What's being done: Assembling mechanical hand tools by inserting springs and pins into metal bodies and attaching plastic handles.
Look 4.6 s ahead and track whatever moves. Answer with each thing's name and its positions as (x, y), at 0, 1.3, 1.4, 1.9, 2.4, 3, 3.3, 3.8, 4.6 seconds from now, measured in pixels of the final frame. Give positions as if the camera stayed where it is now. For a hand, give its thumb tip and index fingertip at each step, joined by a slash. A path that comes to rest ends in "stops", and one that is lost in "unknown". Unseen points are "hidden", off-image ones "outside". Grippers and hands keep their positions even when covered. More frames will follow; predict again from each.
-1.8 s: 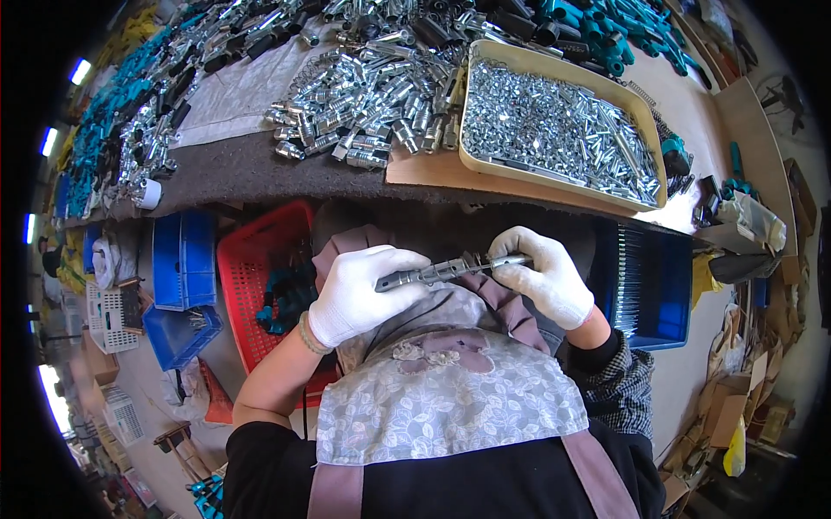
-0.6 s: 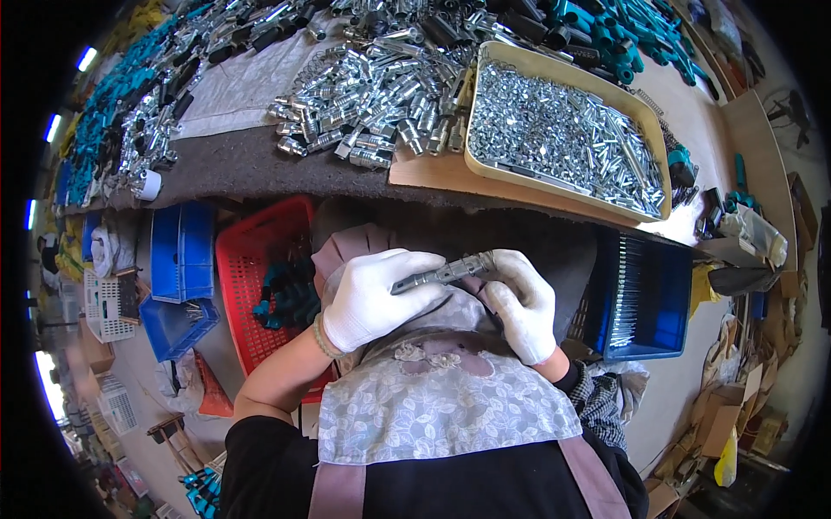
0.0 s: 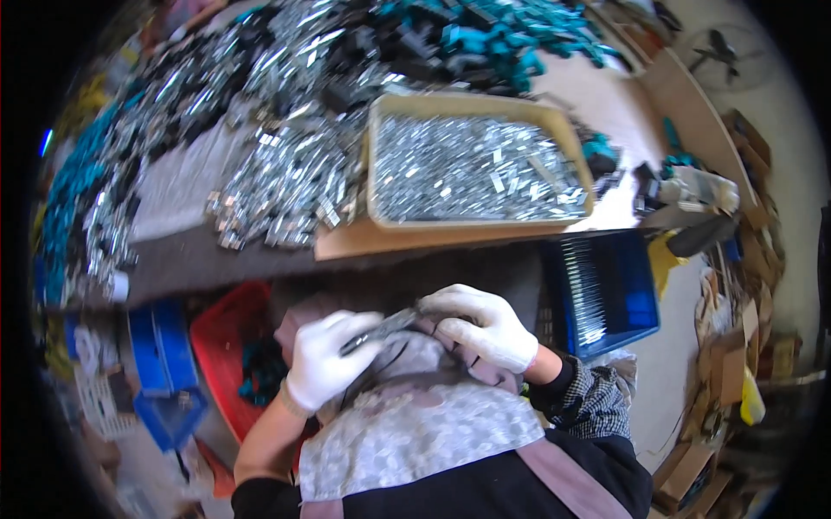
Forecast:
perforated metal tool body: (384, 328) (377, 300) (374, 298) (375, 310) (369, 343) (365, 357) (366, 363) (374, 373) hidden
teal slotted plastic housing: hidden hidden (506, 43) (465, 239) (443, 310) (423, 340) (414, 344) (419, 356) (417, 325)
left hand: (378, 343)/(376, 321) (378, 315)/(373, 291) (373, 317)/(368, 291) (377, 327)/(371, 299) (378, 354)/(374, 328) (391, 369)/(380, 337) (395, 374)/(386, 341) (404, 386)/(399, 343) (413, 350)/(411, 310)
right hand: (449, 321)/(432, 303) (504, 58)/(506, 55) (513, 52)/(517, 48) (483, 242)/(468, 213) (493, 281)/(449, 292) (436, 355)/(433, 329) (427, 354)/(419, 326) (432, 359)/(425, 341) (491, 184)/(503, 181)

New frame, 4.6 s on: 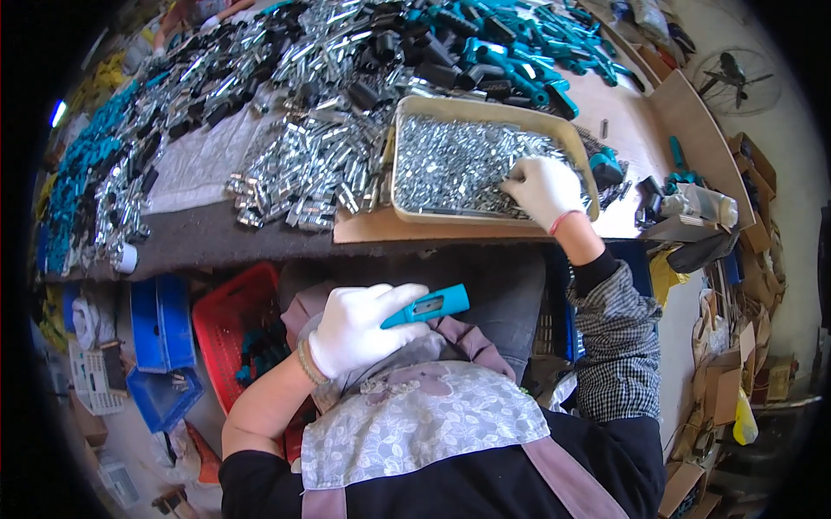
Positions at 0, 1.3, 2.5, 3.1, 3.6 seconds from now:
teal slotted plastic housing: (427, 306) (410, 312) (422, 303) (417, 300) (413, 303)
left hand: (421, 331)/(422, 292) (410, 336)/(405, 300) (405, 331)/(410, 288) (401, 327)/(405, 285) (398, 326)/(405, 264)
right hand: (504, 183)/(515, 182) (424, 314)/(430, 291) (480, 186)/(487, 183) (487, 179)/(487, 173) (418, 284)/(421, 272)

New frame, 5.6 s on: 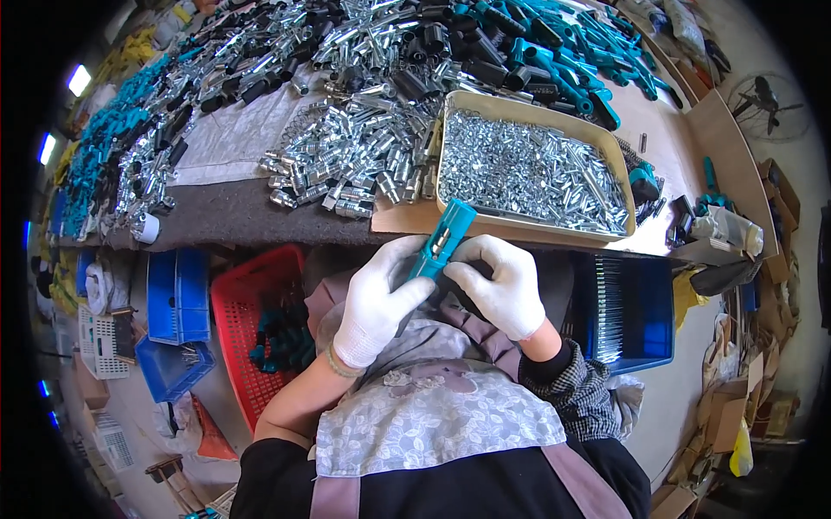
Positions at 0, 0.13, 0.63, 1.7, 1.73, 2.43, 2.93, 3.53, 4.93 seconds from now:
perforated metal tool body: hidden hidden (400, 316) (396, 339) (398, 340) (423, 344) (436, 340) (436, 341) hidden
teal slotted plastic housing: (441, 241) (444, 244) (429, 232) (448, 266) (451, 268) (455, 299) (469, 296) (479, 283) (521, 277)
black grip sleeve: hidden hidden hidden (503, 216) (508, 220) (485, 251) (501, 248) (517, 230) (503, 284)
left hand: (427, 284)/(426, 240) (427, 287)/(424, 243) (410, 272)/(422, 238) (426, 282)/(442, 267) (432, 287)/(446, 271) (448, 277)/(470, 282) (462, 274)/(481, 275) (466, 276)/(480, 277) (509, 317)/(504, 266)
right hand: (452, 270)/(458, 262) (452, 269)/(458, 265) (415, 248)/(421, 230) (519, 228)/(513, 183) (525, 235)/(519, 188) (509, 257)/(492, 206) (518, 260)/(509, 204) (529, 228)/(522, 197) (657, 202)/(659, 198)

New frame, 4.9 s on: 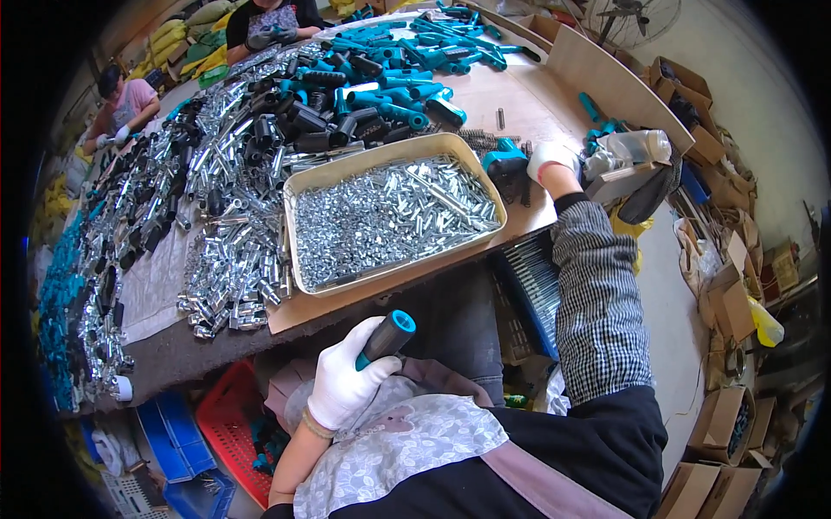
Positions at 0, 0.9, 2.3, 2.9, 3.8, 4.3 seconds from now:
teal slotted plastic housing: (400, 323) (377, 322) (316, 408) (319, 407) hidden hidden
black grip sleeve: (386, 337) (364, 338) (340, 394) (343, 394) (343, 420) (333, 405)
teal pistol-grip handle: (505, 161) (485, 163) (380, 375) (402, 370) (385, 394) (352, 394)
left hand: (403, 364)/(382, 319) (389, 368)/(363, 312) (344, 420)/(336, 385) (344, 417)/(335, 381) (327, 427)/(327, 411) (340, 413)/(329, 398)
right hand: (539, 167)/(541, 161) (488, 170)/(479, 145) (389, 385)/(351, 369) (380, 388)/(363, 367) (344, 348)/(325, 339) (340, 417)/(313, 404)

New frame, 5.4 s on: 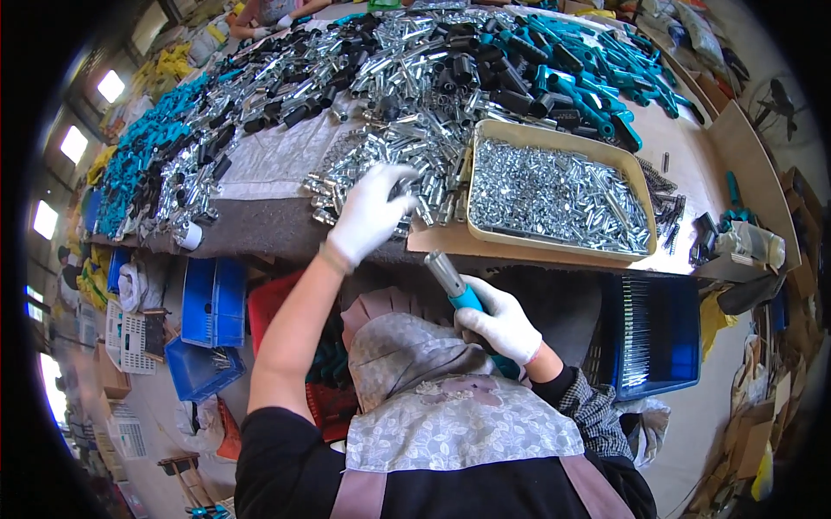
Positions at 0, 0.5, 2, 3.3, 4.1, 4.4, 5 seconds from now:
perforated metal tool body: (444, 272) (436, 297) (449, 321) (535, 310) hidden hidden hidden
teal slotted plastic housing: (466, 302) (467, 316) hidden (504, 325) hidden hidden hidden
teal pistol-grip handle: (506, 363) (549, 332) (561, 334) (402, 363) (456, 327) (465, 323) (367, 321)
metal nozzle tip: (404, 187) (399, 284) (417, 313) (549, 304) hidden hidden hidden
left hand: (410, 200)/(411, 177) (413, 283)/(410, 278) (423, 329)/(427, 311) (413, 363)/(417, 325) (454, 342)/(451, 319) (468, 334)/(462, 321) (465, 329)/(462, 322)
right hand: (455, 315)/(450, 285) (462, 326)/(456, 285) (459, 338)/(462, 312) (558, 275)/(545, 295) (503, 361)/(497, 353) (456, 307)/(450, 297) (456, 311)/(462, 297)

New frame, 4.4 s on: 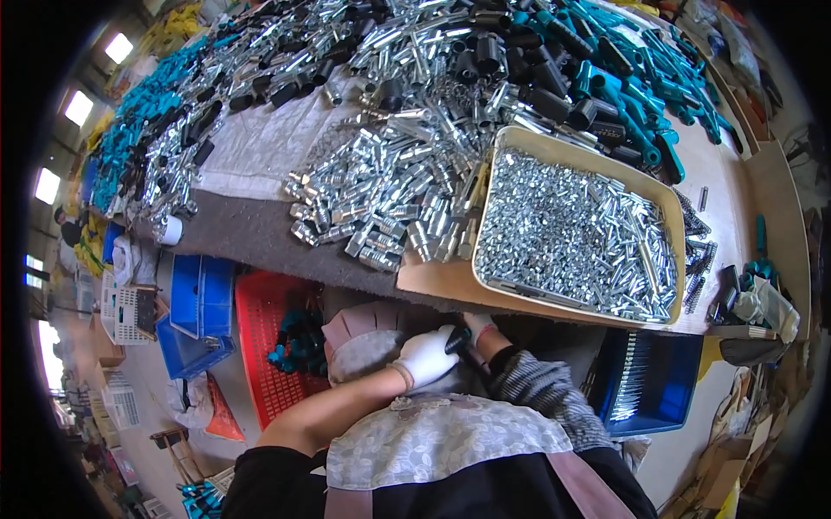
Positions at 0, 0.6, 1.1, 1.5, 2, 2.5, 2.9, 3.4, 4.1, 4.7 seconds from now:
teal pistol-grip handle: (457, 340) (349, 346) (226, 341) (278, 334) hidden hidden hidden hidden hidden hidden
slim metal rod: hidden hidden hidden hidden hidden hidden hidden (296, 215) (366, 318) hidden
shiny metal tube: hidden hidden hidden hidden hidden hidden hidden (496, 90) (420, 343) (393, 330)
left hand: (460, 353)/(455, 336) (457, 343)/(455, 333) (237, 373)/(230, 335) (284, 356)/(271, 333) (315, 352)/(315, 341) (389, 153)/(393, 138) (418, 112)/(408, 102) (283, 254)/(295, 228) (425, 371)/(412, 312) (408, 344)/(395, 275)
right hand: (451, 311)/(445, 299) (450, 316)/(458, 300) (521, 305)/(513, 300) (490, 321)/(483, 318) (463, 352)/(452, 345) (493, 150)/(486, 149) (479, 102)/(484, 104) (536, 96)/(527, 93) (423, 367)/(430, 333) (514, 223)/(530, 206)

